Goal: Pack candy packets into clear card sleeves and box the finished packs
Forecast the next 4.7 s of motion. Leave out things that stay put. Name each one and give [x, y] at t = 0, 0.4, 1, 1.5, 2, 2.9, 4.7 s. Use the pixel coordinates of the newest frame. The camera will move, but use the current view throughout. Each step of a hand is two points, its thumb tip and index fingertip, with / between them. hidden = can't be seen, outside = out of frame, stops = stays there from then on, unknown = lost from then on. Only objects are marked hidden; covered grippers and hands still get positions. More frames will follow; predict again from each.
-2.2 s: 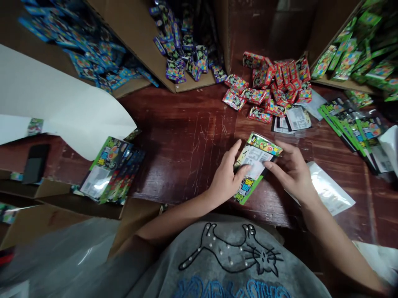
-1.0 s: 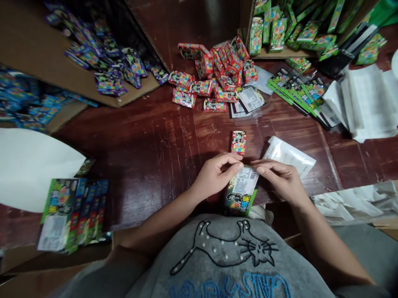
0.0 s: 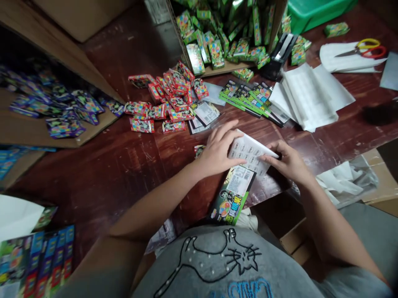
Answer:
filled clear sleeve with green and black card: [233, 195] [233, 195] [233, 195] [233, 195] [233, 195] [207, 206] [185, 210]
white sticker sheet: [252, 153] [261, 144] [261, 142] [260, 144] [257, 143] [257, 129] [257, 129]
left hand: [215, 158]/[217, 142] [225, 126]/[222, 123] [226, 119]/[215, 131] [224, 121]/[219, 126] [225, 124]/[220, 127] [180, 186]/[184, 184] [144, 199]/[136, 193]
right hand: [235, 155]/[239, 151] [248, 131]/[249, 132] [258, 126]/[253, 128] [260, 124]/[257, 137] [259, 128]/[257, 128] [190, 182]/[176, 157] [185, 199]/[188, 160]

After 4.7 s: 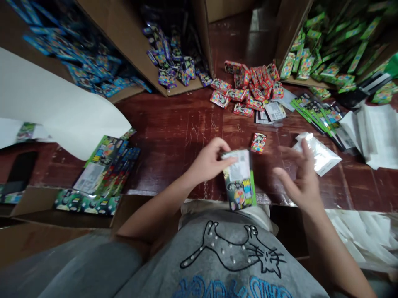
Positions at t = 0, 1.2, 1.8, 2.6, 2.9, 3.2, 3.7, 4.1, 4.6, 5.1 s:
filled clear sleeve with green and black card: [239, 180] [210, 168] [191, 169] [197, 169] [198, 170] [185, 168] [99, 145] [96, 146] [93, 146] [90, 147]
left hand: [208, 156]/[202, 149] [191, 167]/[190, 153] [172, 156]/[173, 156] [180, 156]/[180, 156] [181, 156]/[182, 156] [167, 158]/[169, 156] [85, 173]/[62, 154] [91, 80]/[62, 42] unknown
right hand: [247, 169]/[275, 137] [206, 157]/[219, 134] [184, 157]/[191, 132] [190, 152]/[190, 147] [186, 154]/[188, 151] [180, 163]/[175, 157] [68, 134]/[77, 132] [132, 116]/[129, 103] [164, 92]/[157, 71] [144, 74]/[147, 55]

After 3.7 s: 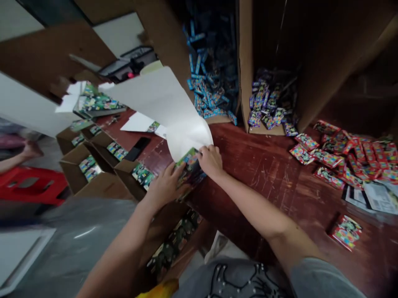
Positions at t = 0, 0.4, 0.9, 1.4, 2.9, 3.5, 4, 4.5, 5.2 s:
blue candy packet: hidden hidden hidden hidden [256, 170] [256, 161] stops
blue candy packet: hidden hidden hidden hidden [253, 144] [256, 144] [256, 141] [256, 168] [251, 196]
purple candy packet: hidden hidden hidden hidden [283, 140] [283, 141] [282, 187] [283, 192] [274, 186]
left hand: [166, 181]/[161, 160] [197, 112]/[196, 87] unknown
right hand: [171, 147]/[174, 146] [217, 149]/[219, 138] [252, 137]/[255, 121] [232, 113]/[241, 99] [244, 172]/[240, 145] [260, 150]/[250, 132] [260, 199]/[256, 184] [258, 203]/[250, 179] [251, 197]/[248, 182]

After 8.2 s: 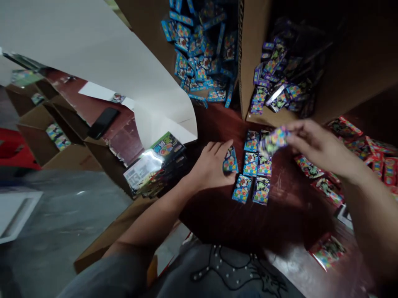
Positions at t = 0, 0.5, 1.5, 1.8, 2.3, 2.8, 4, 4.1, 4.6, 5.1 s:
blue candy packet: [230, 161] [221, 231] [234, 221] stops
blue candy packet: hidden hidden hidden hidden [219, 192] [222, 267] [237, 269] [230, 268] [243, 287] [243, 287]
purple candy packet: hidden [265, 233] [257, 224] stops
purple candy packet: hidden hidden hidden hidden [297, 187] [284, 275] [259, 281] [264, 296] outside outside
left hand: [206, 170]/[209, 139] [197, 243]/[196, 199] [210, 152]/[210, 132] [205, 98]/[203, 87] [195, 176]/[194, 173] [196, 266]/[204, 229] [209, 260]/[218, 233] [205, 253]/[218, 233] [261, 244]/[270, 237] [339, 269]/[341, 259]

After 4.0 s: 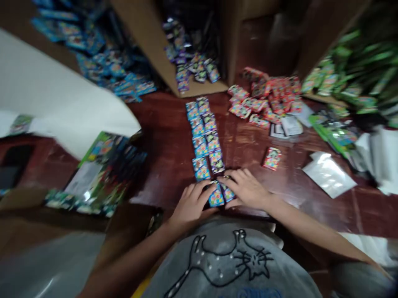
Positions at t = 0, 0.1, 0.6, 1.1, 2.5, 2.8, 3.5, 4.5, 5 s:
empty clear sleeve with green and black card: hidden hidden [353, 145] [336, 131] [217, 225] [184, 200] [182, 195] [168, 196] [212, 200]
red candy packet: [272, 158] [272, 158] [272, 158] [272, 158] [272, 158] [272, 158] [272, 158] [258, 192] [263, 182]
left hand: [192, 203]/[191, 182] [188, 201]/[190, 181] [214, 163]/[218, 155] [260, 149]/[261, 144] [193, 232]/[192, 201] [147, 199]/[150, 177] [154, 211]/[154, 201] [145, 201]/[165, 185] [151, 200]/[158, 178]
right hand: [199, 203]/[192, 176] [207, 194]/[205, 161] [332, 151]/[361, 145] [299, 132]/[298, 134] [182, 245]/[199, 201] [156, 203]/[164, 182] [161, 182]/[163, 185] [233, 203]/[229, 171] unknown

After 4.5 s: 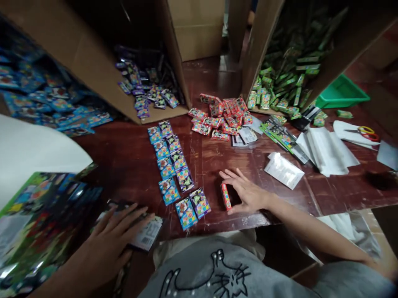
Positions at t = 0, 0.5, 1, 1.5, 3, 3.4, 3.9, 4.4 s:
empty clear sleeve with green and black card: [132, 225] [183, 217] stops
red candy packet: [226, 196] [228, 186] [228, 186] [228, 186] [218, 172] [221, 171] [224, 169] hidden
green candy packet: hidden hidden hidden [229, 186] [224, 179] stops
blue candy packet: [186, 214] [186, 214] [186, 214] [186, 214] [186, 214] [207, 183] [209, 182] [209, 186]
purple candy packet: [200, 203] [200, 203] [200, 203] [200, 203] [200, 203] [215, 178] [215, 173] [216, 179]
left hand: [108, 240]/[130, 213] [117, 237]/[123, 208] [121, 234]/[127, 206] [140, 241]/[133, 208] [178, 236]/[162, 205] [181, 233]/[162, 204] [178, 233]/[162, 205] [181, 235]/[163, 205]

